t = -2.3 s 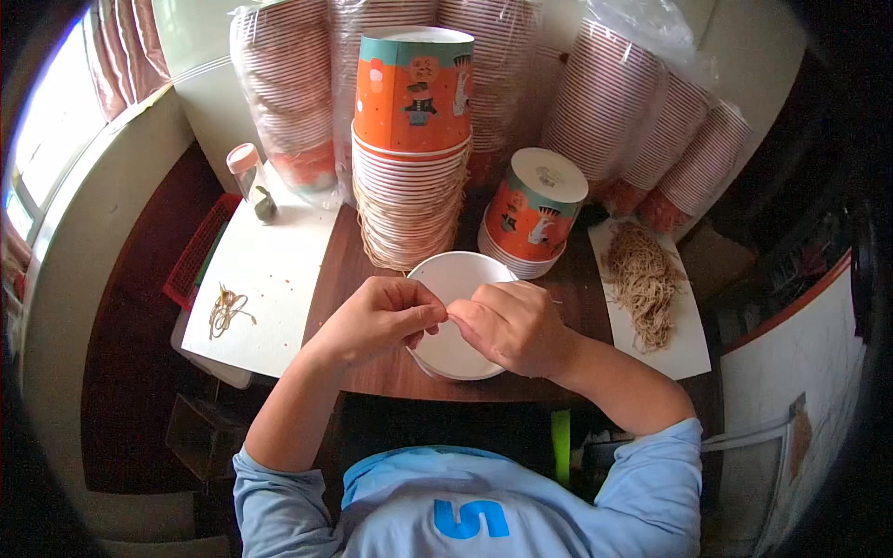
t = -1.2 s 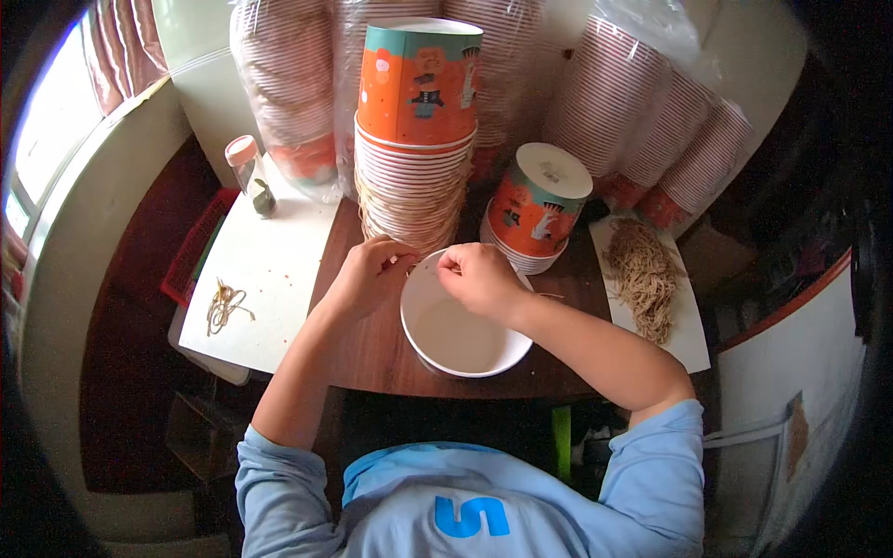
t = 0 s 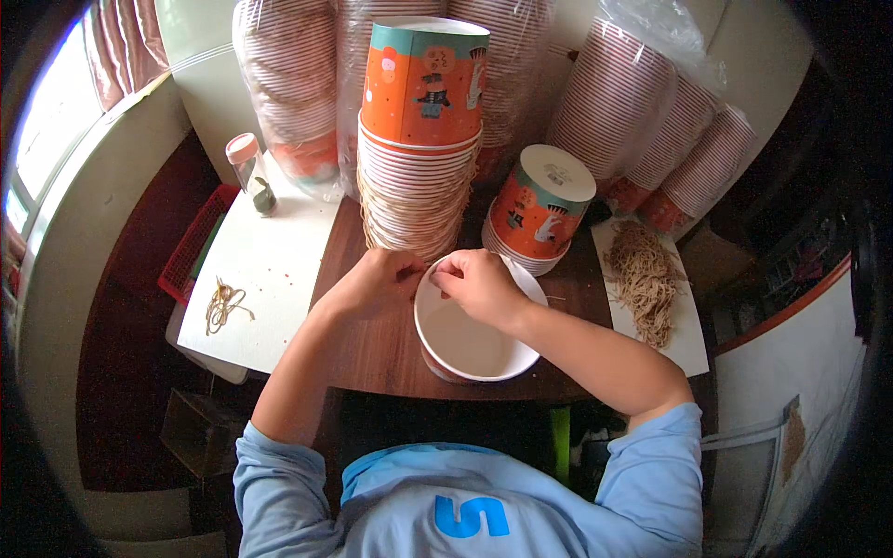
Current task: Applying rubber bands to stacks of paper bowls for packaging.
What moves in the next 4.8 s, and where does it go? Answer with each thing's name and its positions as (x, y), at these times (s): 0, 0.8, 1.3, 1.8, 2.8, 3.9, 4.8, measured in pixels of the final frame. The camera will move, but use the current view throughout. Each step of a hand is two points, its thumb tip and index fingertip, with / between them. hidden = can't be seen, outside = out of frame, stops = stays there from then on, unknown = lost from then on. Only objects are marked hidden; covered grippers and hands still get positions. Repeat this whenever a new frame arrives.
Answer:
orange paper bucket with white interior: (480, 318) (478, 293) (479, 276) (475, 276) (475, 278) (415, 276) (402, 282)
piece of tan twine: (430, 272) (425, 334) (439, 335) (450, 340) (451, 344) (433, 358) (432, 358)
left hand: (421, 276)/(421, 272) (405, 351)/(417, 358) (425, 364)/(425, 356) (436, 364)/(447, 329) (440, 350)/(448, 331) (429, 345)/(434, 355) (429, 354)/(432, 359)
right hand: (434, 276)/(436, 276) (438, 387)/(432, 384) (429, 359)/(435, 352) (454, 362)/(447, 352) (462, 363)/(462, 352) (447, 338)/(433, 335) (442, 345)/(427, 342)

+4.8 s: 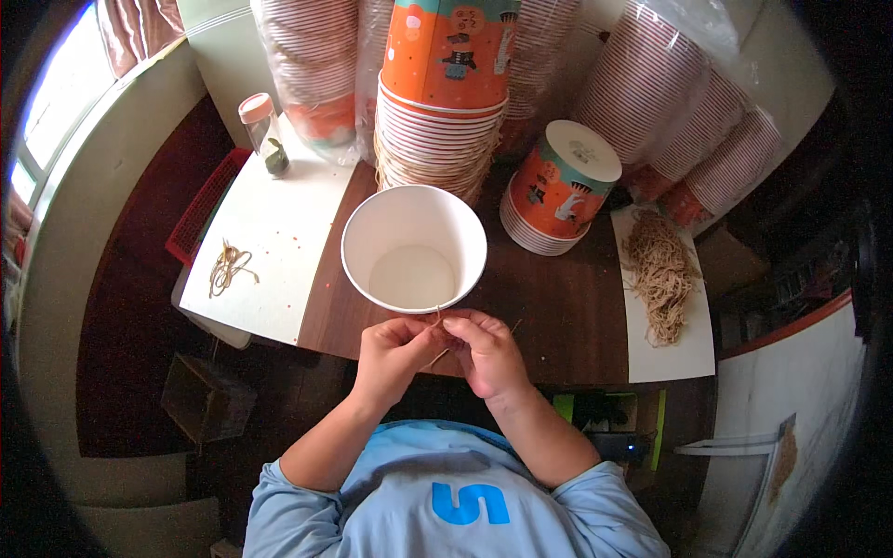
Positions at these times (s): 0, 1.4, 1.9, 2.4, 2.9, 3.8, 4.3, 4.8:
left hand: (436, 328)/(440, 334) (428, 336)/(427, 321) (423, 334)/(422, 331) (418, 331)/(419, 330) (434, 332)/(431, 319) (420, 324)/(423, 322) (434, 327)/(434, 322) (415, 317)/(421, 320)

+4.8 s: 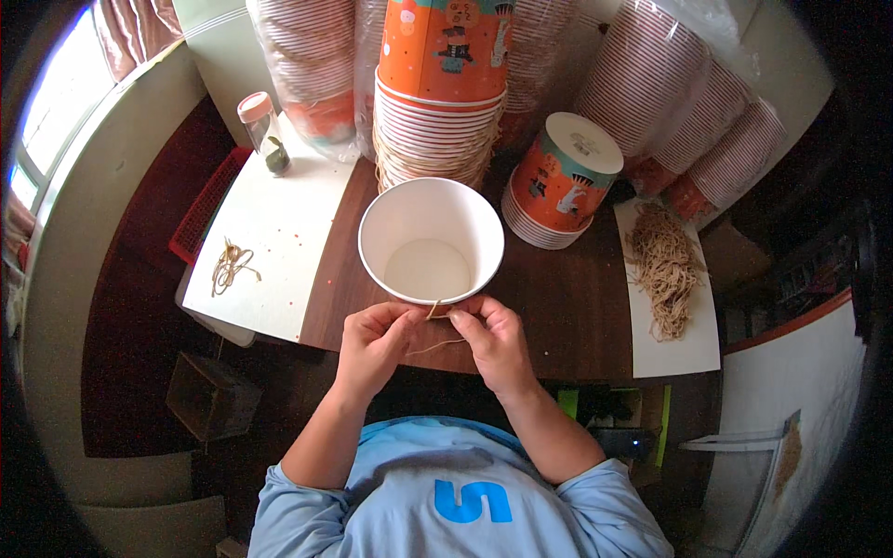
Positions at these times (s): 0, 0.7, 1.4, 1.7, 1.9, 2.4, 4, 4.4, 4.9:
orange paper bucket with white interior: (431, 243) (425, 245) (422, 250) (427, 247) (435, 254) (490, 269) stops
piece of tan twine: (434, 318) (442, 323) (438, 350) (450, 350) (449, 348) (421, 322) (456, 293) (453, 295) (457, 311)
left hand: (416, 313)/(423, 316) (424, 326)/(431, 330) (430, 369)/(433, 368) (441, 391)/(444, 389) (411, 390)/(420, 381) (322, 302)/(318, 318) (441, 310)/(449, 310) (437, 282)/(450, 296) (447, 313)/(449, 315)
right hand: (454, 313)/(445, 309) (457, 306)/(462, 305) (447, 330)/(442, 320) (458, 311)/(455, 303) (491, 307)/(486, 300) (559, 313)/(547, 263) (453, 310)/(440, 284) (466, 298)/(462, 287) (471, 315)/(468, 305)

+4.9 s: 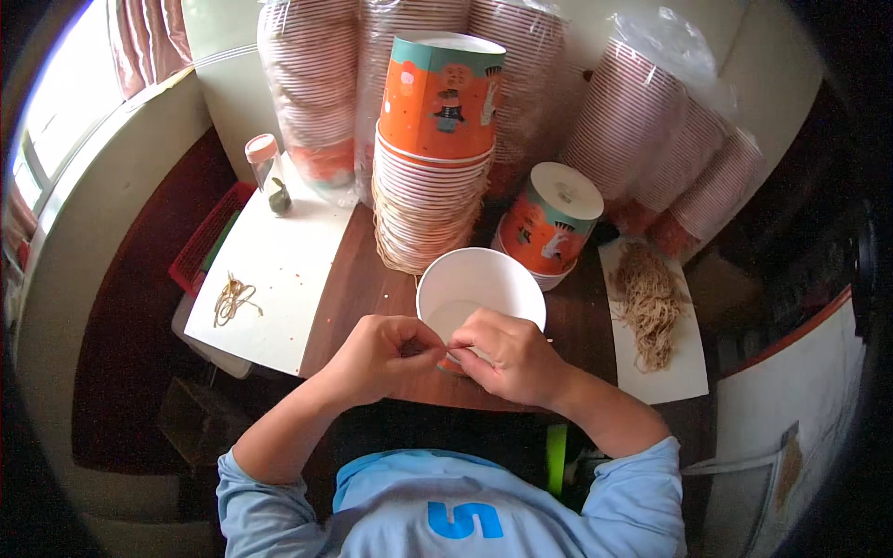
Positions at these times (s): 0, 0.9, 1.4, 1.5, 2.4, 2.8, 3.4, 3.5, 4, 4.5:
orange paper bucket with white interior: (480, 304) (456, 338) (455, 343) (455, 342) (480, 342) (481, 342) (485, 342) (486, 340) (480, 323) (483, 317)
piece of tan twine: (448, 349) (481, 359) (482, 366) (481, 364) (429, 312) (428, 312) (421, 319) (423, 326) (451, 367) (437, 368)
left hand: (439, 351)/(440, 353) (411, 289)/(420, 286) (421, 290)/(413, 286) (420, 294)/(410, 281) (407, 314)/(417, 313) (410, 311)/(418, 311) (409, 324)/(413, 315) (407, 338)/(410, 332) (407, 374)/(415, 375) (421, 358)/(429, 364)
right hand: (460, 352)/(458, 343) (498, 300)/(503, 301) (496, 302)/(499, 301) (495, 299)/(498, 298) (442, 311)/(444, 310) (439, 308)/(443, 309) (428, 320)/(431, 316) (430, 344)/(436, 319) (490, 393)/(477, 373) (470, 375)/(454, 361)

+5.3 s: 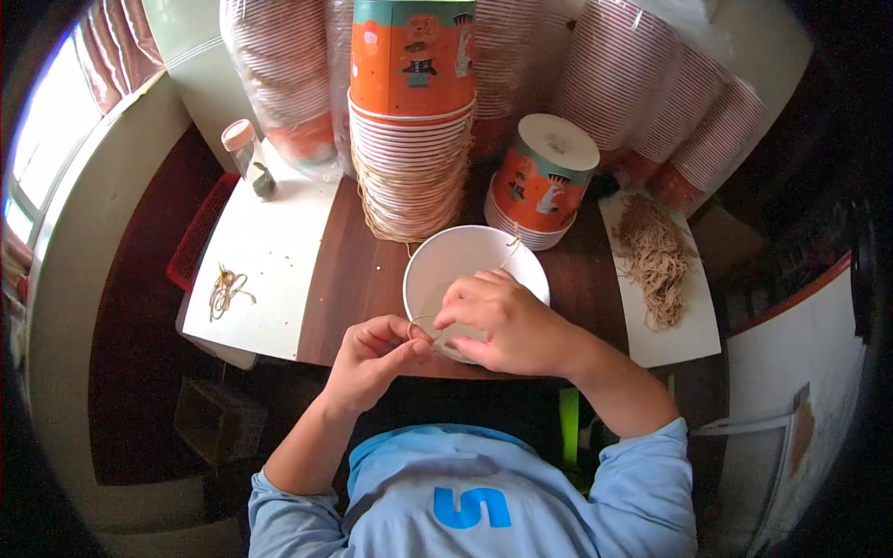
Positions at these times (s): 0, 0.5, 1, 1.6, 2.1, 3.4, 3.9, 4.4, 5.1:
orange paper bucket with white interior: (474, 289) (478, 294) (437, 273) (414, 272) (413, 272) (400, 277) (396, 277) (400, 273) (406, 270)
piece of tan twine: (417, 324) (429, 348) (421, 339) (406, 326) (417, 315) (404, 334) (393, 311) (382, 308) (372, 336)
left hand: (418, 343)/(422, 342) (417, 359)/(409, 350) (421, 354)/(418, 350) (411, 355)/(407, 349) (413, 361)/(411, 345) (404, 363)/(407, 362) (405, 378)/(398, 378) (379, 391)/(373, 400) (325, 330)/(359, 350)
right hand: (458, 338)/(449, 327) (449, 382)/(453, 379) (444, 351)/(446, 341) (429, 346)/(412, 340) (431, 349)/(415, 342) (436, 337)/(442, 333) (421, 372)/(417, 358) (420, 344)/(419, 337) (424, 223)/(431, 215)

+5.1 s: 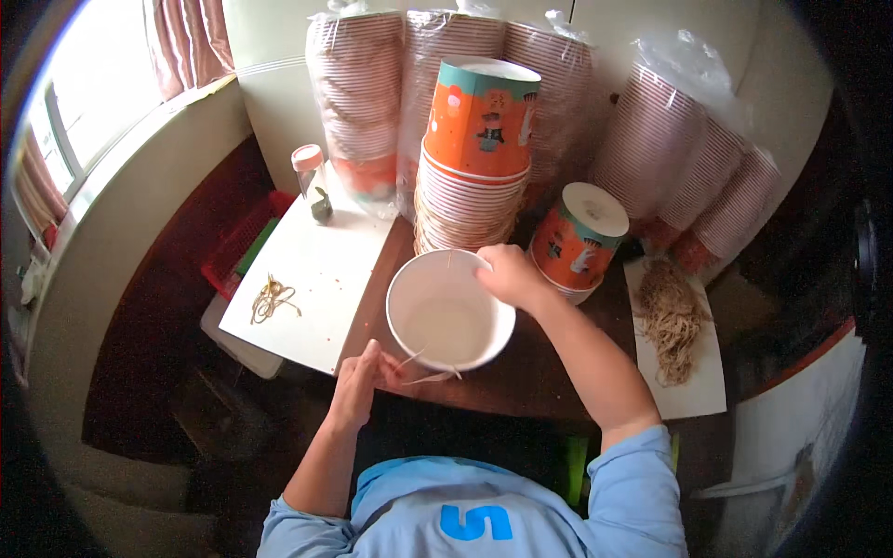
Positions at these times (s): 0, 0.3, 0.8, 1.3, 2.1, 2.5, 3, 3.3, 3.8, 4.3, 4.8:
orange paper bucket with white interior: (451, 311) (411, 276) (494, 29) (484, 113) stops
piece of tan twine: (412, 365) (438, 310) (510, 148) hidden hidden hidden hidden hidden hidden hidden hidden
clear drinking bottle: (314, 188) (314, 188) (314, 188) (314, 188) (323, 210) (410, 316) (435, 371) (445, 362) (458, 390) (575, 546) hidden
pink bottle lid: (307, 156) (307, 156) (307, 156) (307, 156) (314, 176) (436, 286) (465, 362) (506, 347) (592, 322) (612, 328) (626, 334)
left hand: (373, 352)/(399, 376) (365, 333)/(369, 284) (457, 77)/(409, 13) (408, 189)/(392, 162) (346, 222)/(322, 206) (427, 345)/(403, 296) (442, 403)/(452, 344) (437, 404)/(454, 338) (446, 343)/(473, 284) (503, 366)/(584, 313) (563, 355)/(675, 335)
right hand: (472, 272)/(479, 265) (493, 316)/(489, 252) (541, 70)/(554, 31) (520, 183)/(537, 146) (509, 293)/(505, 270) (431, 321)/(442, 272) (498, 395)/(460, 377) (527, 387)/(495, 373) (573, 373)/(587, 303) (583, 373)/(602, 300) (588, 371)/(603, 299)

